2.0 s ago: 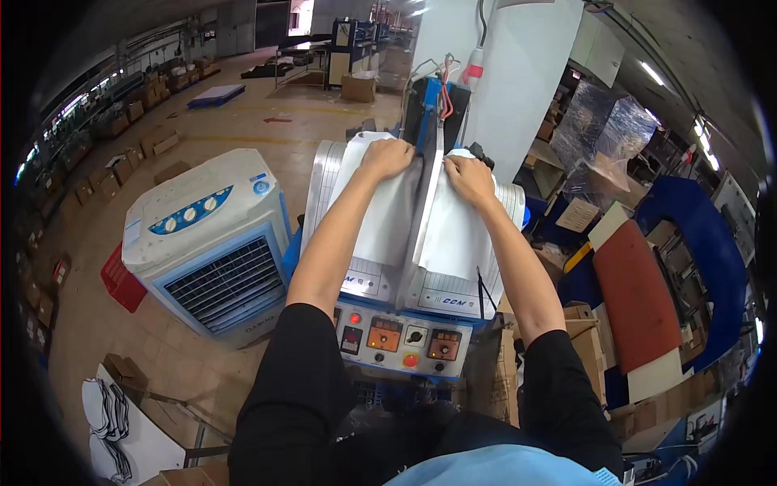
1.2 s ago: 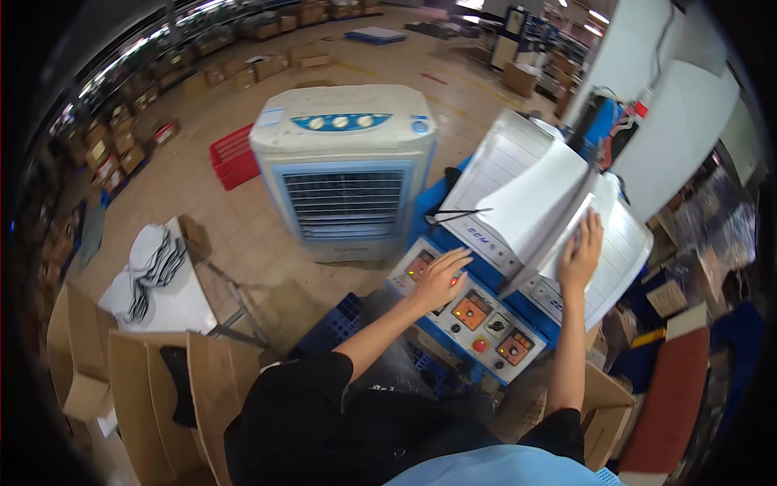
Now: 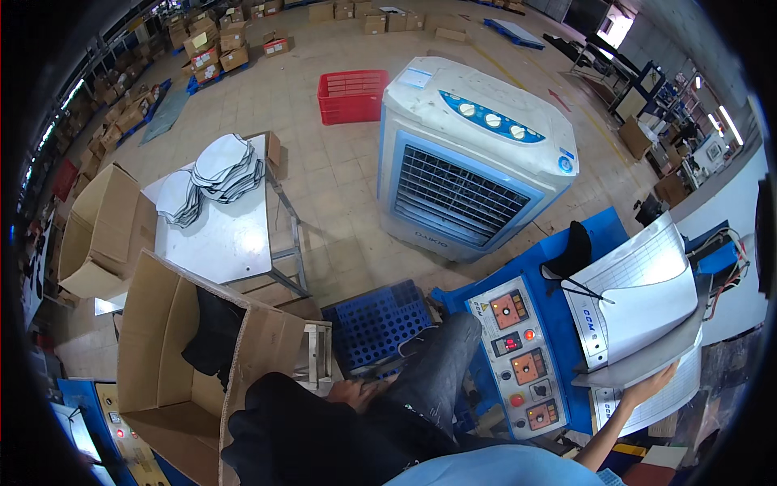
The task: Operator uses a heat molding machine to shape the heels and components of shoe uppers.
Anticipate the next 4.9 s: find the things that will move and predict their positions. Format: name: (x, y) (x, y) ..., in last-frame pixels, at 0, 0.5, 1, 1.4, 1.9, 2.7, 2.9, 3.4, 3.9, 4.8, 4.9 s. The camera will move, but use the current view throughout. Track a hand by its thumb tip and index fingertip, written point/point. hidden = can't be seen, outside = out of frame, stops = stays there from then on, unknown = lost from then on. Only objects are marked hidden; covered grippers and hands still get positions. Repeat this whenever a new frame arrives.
left hand: (375, 389)/(363, 384) (373, 388)/(366, 382) (369, 382)/(363, 377) (371, 378)/(364, 372) (389, 350)/(385, 354) (456, 363)/(455, 358) (458, 361)/(454, 356) (461, 368)/(454, 367) (450, 385)/(443, 383) (457, 378)/(461, 364) (456, 377)/(460, 364)
right hand: (662, 361)/(679, 354) (661, 374)/(675, 366) (651, 366)/(670, 352) (644, 378)/(663, 363) (521, 399)/(520, 399) (464, 382)/(465, 381) (466, 381)/(466, 382) (462, 372)/(458, 381) (453, 386)/(457, 398) (455, 382)/(454, 383) (454, 383)/(453, 384)

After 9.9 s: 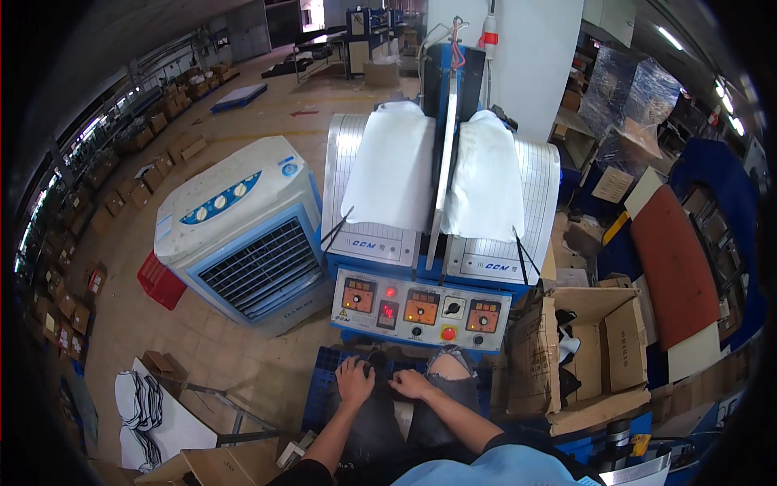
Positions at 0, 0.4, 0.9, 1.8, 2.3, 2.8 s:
left hand: (373, 370)/(368, 364) (370, 368)/(367, 365) (354, 285)/(352, 287) (424, 146)/(430, 139) (434, 141)/(432, 138) (430, 182)/(432, 174)

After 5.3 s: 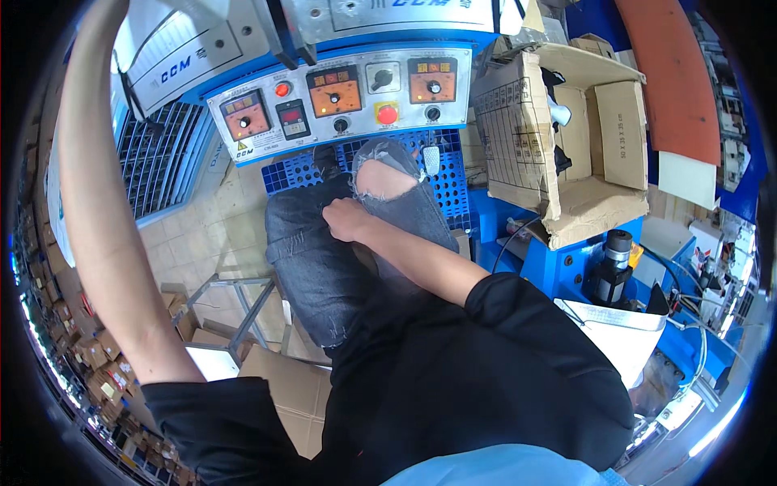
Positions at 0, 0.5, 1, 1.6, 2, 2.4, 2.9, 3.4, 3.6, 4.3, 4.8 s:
black shoe upper with white lining: hidden hidden (344, 218) (413, 242) (414, 255) (393, 256) (362, 265) (367, 264) (368, 267) (363, 263) (368, 296)
right hand: (335, 227)/(337, 223) (337, 226)/(336, 223) (327, 217)/(328, 212) (355, 220)/(356, 206) (377, 250)/(361, 220) (400, 247)/(385, 222) (371, 262)/(368, 242) (377, 257)/(371, 240) (396, 240)/(384, 228) (396, 244)/(387, 220) (375, 277)/(371, 267)

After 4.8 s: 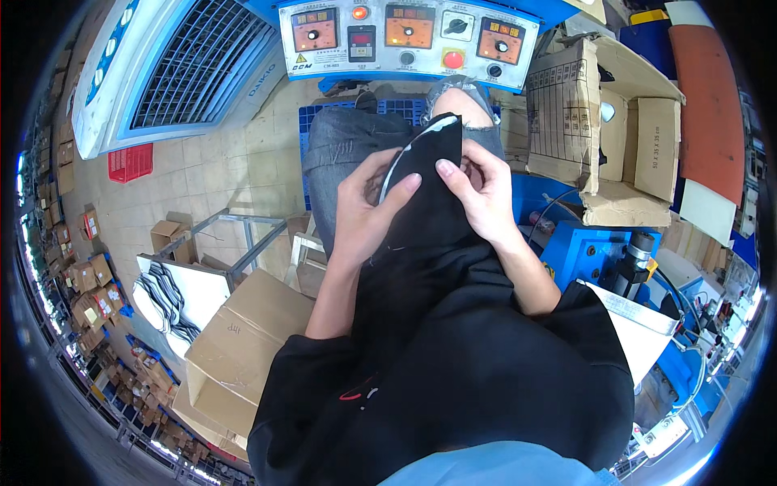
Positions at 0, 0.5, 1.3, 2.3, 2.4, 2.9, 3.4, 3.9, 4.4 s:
black shoe upper with white lining: (427, 188) (430, 195) (440, 205) (405, 179) (393, 174) (388, 175) (393, 174) (406, 162) (494, 137)
stack of black and white shoe uppers: hidden hidden hidden hidden hidden hidden (273, 4) (311, 59) (293, 115)
left hand: (416, 181)/(409, 149) (414, 182)/(417, 164) (434, 193)/(426, 180) (277, 80)/(274, 73) (260, 51)/(254, 44) outside outside (315, 120)/(307, 75) (273, 162)/(306, 130)
right hand: (442, 166)/(437, 158) (456, 159)/(456, 161) (453, 158)/(455, 158) (401, 152)/(418, 163) (401, 149)/(416, 159) (389, 152)/(405, 164) (395, 150)/(400, 147) (414, 137)/(405, 140) (528, 134)/(509, 119)

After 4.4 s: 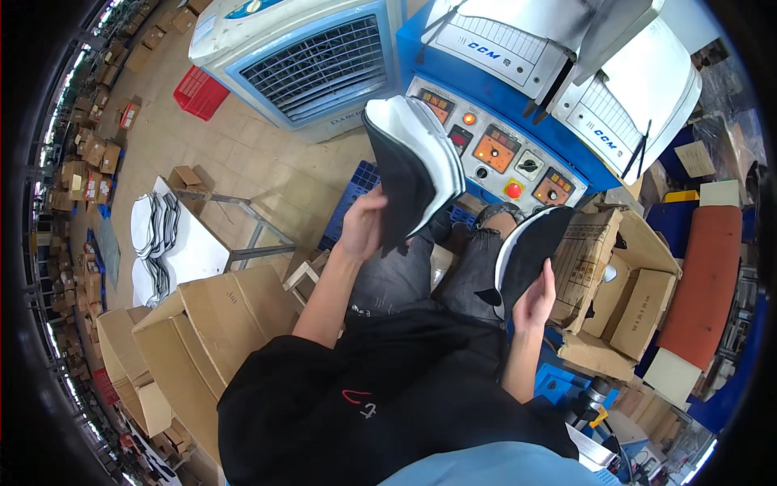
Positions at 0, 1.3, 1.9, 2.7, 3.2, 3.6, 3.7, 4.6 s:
black shoe upper with white lining: (524, 258) (516, 287) (522, 288) (517, 300) hidden hidden hidden hidden
stack of black and white shoe uppers: (413, 170) (441, 213) (432, 223) (471, 258) (459, 253) (438, 240) stops
left hand: (381, 192)/(411, 185) (389, 209)/(428, 195) (396, 209)/(421, 195) (437, 234)/(459, 245) (436, 239)/(452, 229) (419, 207)/(425, 185) (416, 202)/(418, 179) (426, 209)/(429, 195)
right hand: (549, 264)/(540, 249) (503, 280)/(473, 283) (505, 284)/(489, 279) (501, 253)/(492, 238) (515, 258)/(494, 247) (476, 269)/(469, 258) (472, 269)/(465, 258) (474, 257)/(466, 249)

